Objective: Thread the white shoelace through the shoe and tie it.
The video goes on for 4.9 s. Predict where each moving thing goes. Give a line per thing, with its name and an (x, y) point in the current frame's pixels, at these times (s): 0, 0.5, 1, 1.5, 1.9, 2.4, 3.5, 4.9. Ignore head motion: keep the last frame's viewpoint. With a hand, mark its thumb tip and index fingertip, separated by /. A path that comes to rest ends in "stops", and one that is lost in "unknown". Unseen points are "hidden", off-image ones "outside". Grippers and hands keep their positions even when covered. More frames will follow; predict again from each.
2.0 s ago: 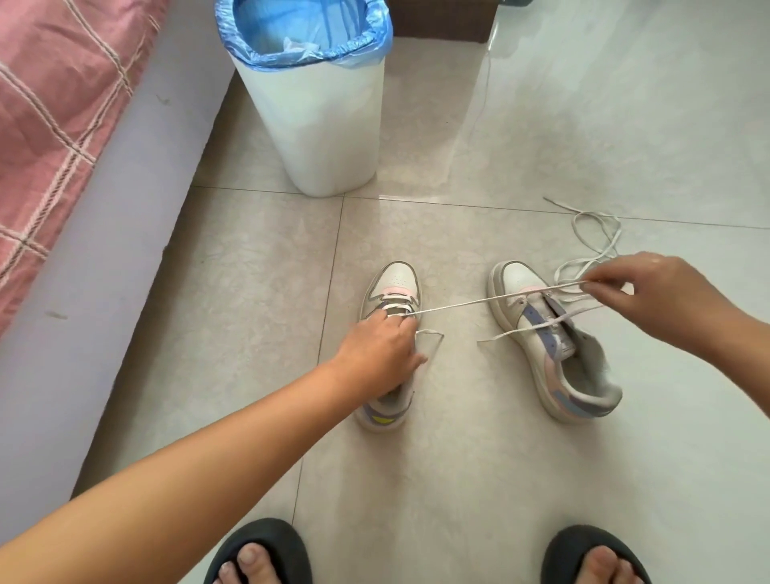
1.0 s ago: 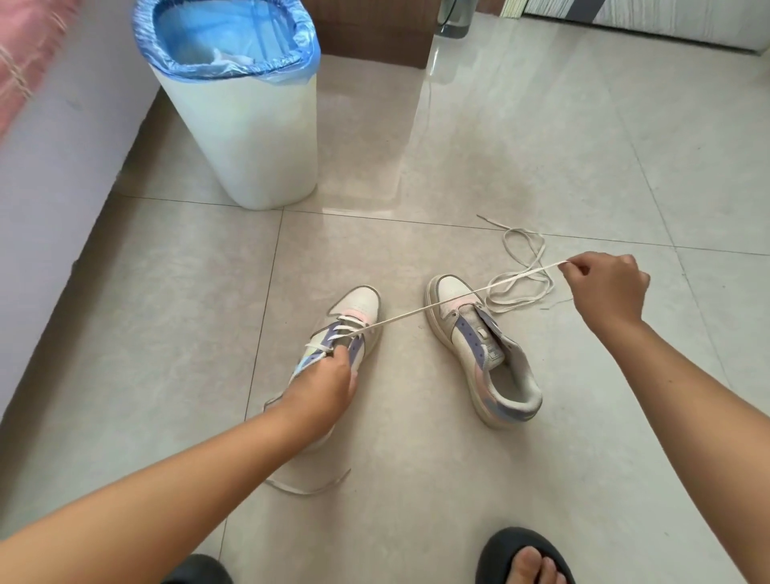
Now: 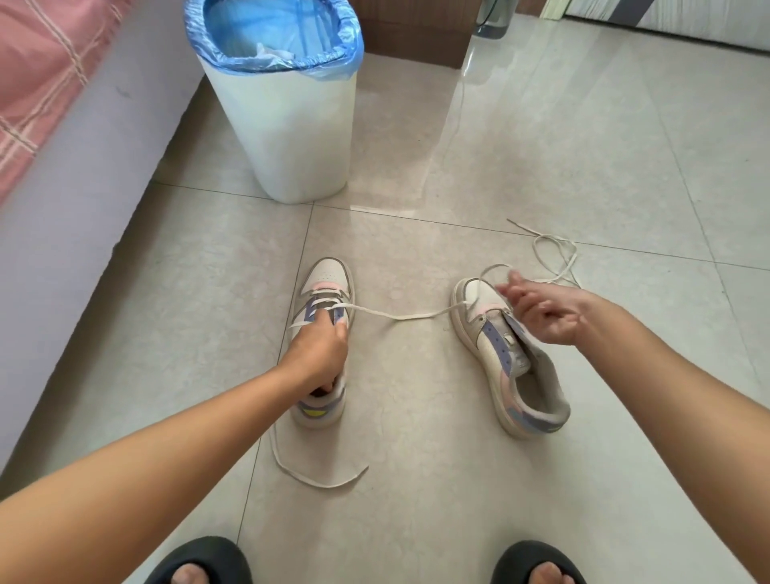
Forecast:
white shoelace: (379, 313) (352, 308) (364, 310) (329, 306) (330, 306) (320, 302) (307, 320) (327, 319)
left hand: (340, 318)/(332, 331) (322, 336)/(345, 328) (321, 345)/(334, 335) (321, 336)/(334, 336) (318, 321)/(333, 317) (318, 318)/(328, 319) (269, 340)/(263, 354) (286, 382)/(265, 400)
right hand: (507, 274)/(504, 287) (363, 318)/(365, 309) (420, 289)/(411, 292) (347, 298)/(346, 300) (346, 309)/(346, 314) (348, 301)/(340, 317) (338, 344)/(346, 338) (388, 303)/(382, 301)

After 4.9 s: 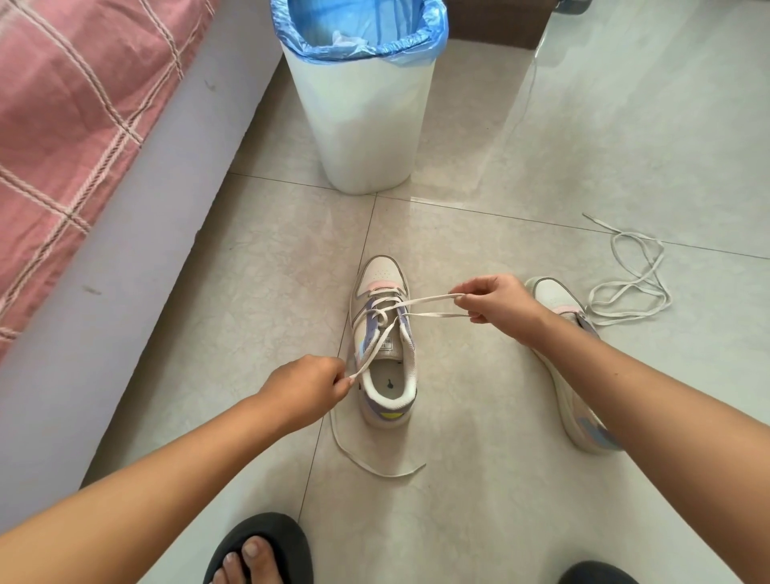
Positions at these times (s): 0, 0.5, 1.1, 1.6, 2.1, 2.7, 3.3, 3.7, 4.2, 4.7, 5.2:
white shoelace: (392, 313) (394, 314) (403, 317) (423, 304) (420, 307) (423, 306) (421, 303) (411, 306) (410, 302) (408, 304) (403, 306)
left hand: (351, 373)/(331, 389) (347, 370)/(331, 383) (336, 355)/(321, 356) (412, 313)/(406, 312) (413, 314)/(412, 319) (409, 317)/(403, 310) (403, 315)/(396, 320) (388, 316)/(386, 315) (400, 303)/(394, 309) (383, 317)/(385, 305) (391, 312)/(389, 337)
right hand: (454, 299)/(447, 297) (471, 265)/(464, 270) (474, 265)/(469, 262) (476, 266)/(470, 271) (472, 268)/(465, 272) (471, 273)/(465, 279) (470, 274)/(469, 282) (447, 283)/(454, 295) (445, 283)/(446, 297) (445, 282)/(444, 296) (407, 347)/(426, 331)

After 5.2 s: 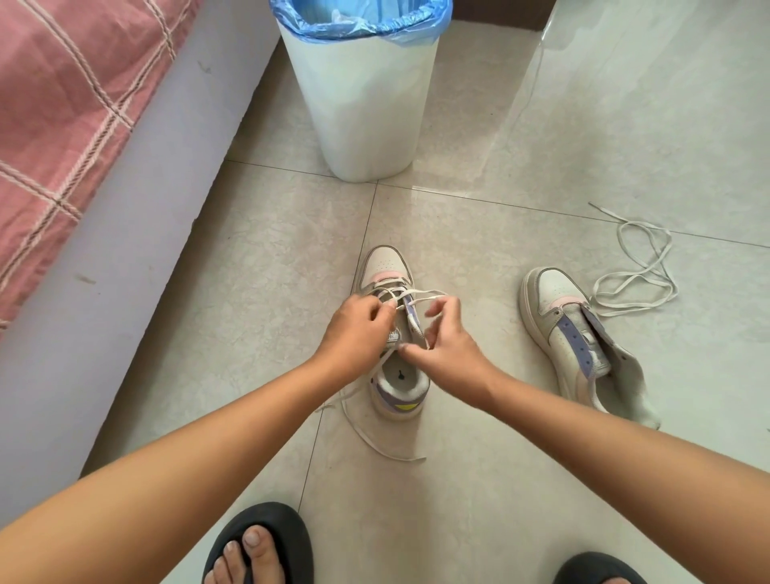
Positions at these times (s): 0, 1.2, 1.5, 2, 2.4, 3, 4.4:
white and purple sneaker: (395, 331) (398, 328) (397, 329) (398, 327) (397, 328) (401, 329) outside
white shoelace: (404, 296) (394, 344) (396, 317) (386, 298) (399, 307) (462, 294) hidden
left hand: (392, 302)/(389, 328) (349, 460)/(334, 479) (386, 278)/(392, 257) (358, 293)/(350, 298) (333, 283)/(330, 264) (406, 331)/(394, 350) outside
right hand: (408, 338)/(427, 322) (418, 328)/(427, 329) (413, 333)/(410, 302) (417, 337)/(418, 320) (405, 290)/(410, 298) (645, 246)/(629, 240) unknown

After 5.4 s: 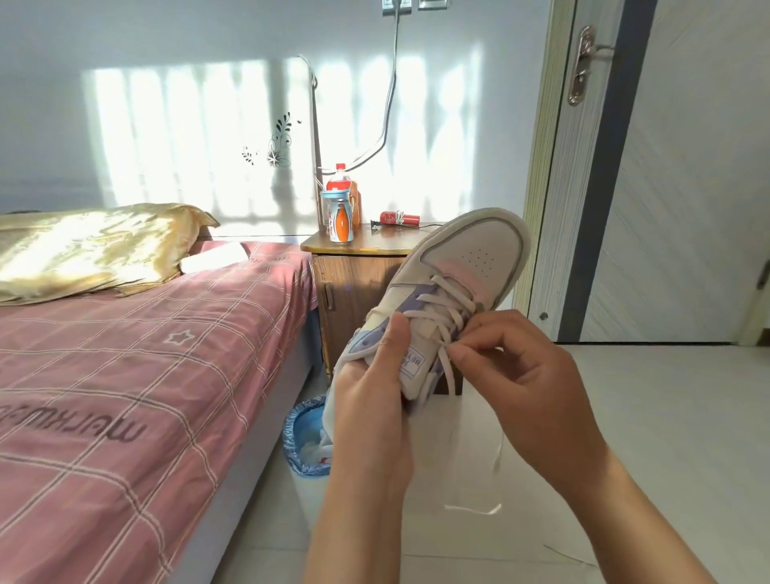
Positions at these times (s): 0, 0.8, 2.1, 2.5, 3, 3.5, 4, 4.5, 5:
white and purple sneaker: (427, 313) (453, 346) (450, 526) (465, 537) (472, 488) (445, 485) (430, 510) (442, 574) outside
white shoelace: (445, 331) (471, 367) (447, 506) (462, 491) (467, 474) (461, 480) (448, 504) (450, 545) outside
left hand: (409, 317)/(427, 310) (440, 329)/(466, 357) (405, 382)/(421, 476) (423, 384)/(435, 487) (400, 366)/(445, 448) (398, 372)/(440, 460) (405, 391)/(418, 470) (431, 430)/(413, 503) (398, 548)/outside
right hand: (448, 346)/(452, 356) (463, 363)/(459, 336) (445, 480)/(453, 481) (489, 408)/(498, 417) (451, 425)/(463, 444) (427, 444)/(436, 443) (422, 462)/(421, 479) (470, 442)/(463, 446) (576, 455)/(565, 451)

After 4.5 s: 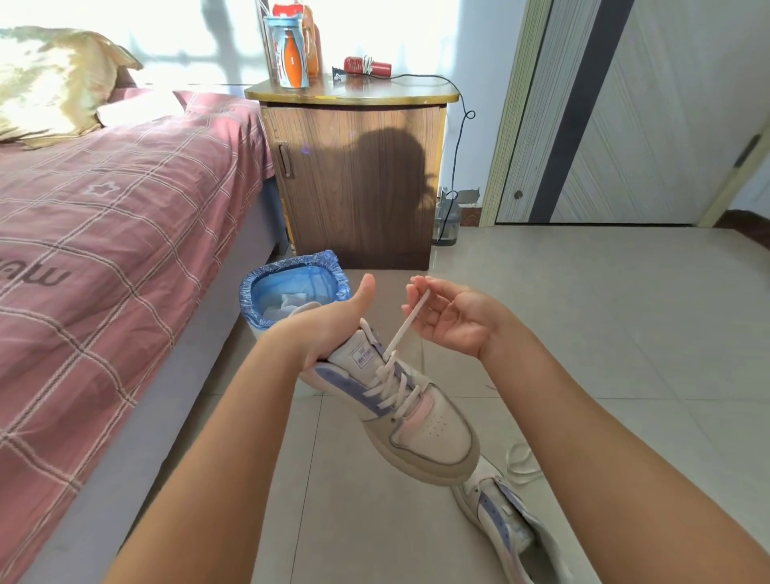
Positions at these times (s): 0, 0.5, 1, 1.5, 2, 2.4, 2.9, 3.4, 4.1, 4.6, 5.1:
white and purple sneaker: (385, 391) (319, 481) (287, 497) (358, 414) (375, 401) (372, 404) (365, 405) (373, 387) (359, 372) (354, 370) (350, 346)
white shoelace: (392, 367) (371, 413) (352, 428) (364, 392) (371, 384) (371, 392) (372, 394) (372, 377) (362, 358) (364, 355) (345, 327)
left hand: (377, 267)/(364, 341) (347, 376)/(321, 432) (316, 399)/(289, 457) (336, 314)/(343, 369) (347, 290)/(351, 344) (356, 285)/(335, 333) (358, 299)/(333, 320) (338, 289)/(334, 324) (314, 299)/(337, 333) (314, 300)/(339, 333) (308, 310)/(335, 317)
right hand: (420, 284)/(411, 286) (523, 300)/(513, 295) (521, 297)/(510, 294) (409, 328)/(401, 330) (368, 366)/(366, 365) (367, 375)/(360, 373) (370, 381)/(370, 378) (354, 367)/(360, 364) (352, 365)/(354, 355) (358, 362)/(359, 354) (360, 339)/(363, 342)

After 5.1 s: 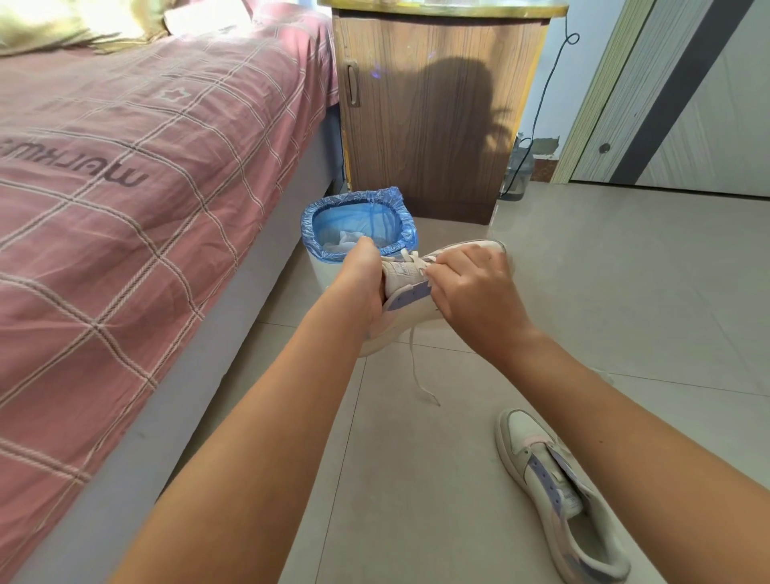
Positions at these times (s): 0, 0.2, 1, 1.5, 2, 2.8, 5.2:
white and purple sneaker: (417, 287) (414, 285) (404, 278) (406, 287) (417, 266) (416, 223) (385, 449)
white shoelace: (419, 264) (412, 260) (409, 254) (413, 263) (422, 247) (428, 220) (438, 422)
left hand: (378, 243)/(405, 254) (376, 242)/(406, 252) (376, 232)/(401, 246) (374, 236)/(406, 254) (372, 235)/(405, 239) (361, 217)/(398, 219) (370, 425)/(379, 434)
right hand: (434, 278)/(435, 283) (425, 276)/(425, 279) (423, 273)/(415, 257) (424, 271)/(418, 269) (439, 257)/(439, 262) (431, 235)/(434, 250) (558, 390)/(561, 397)

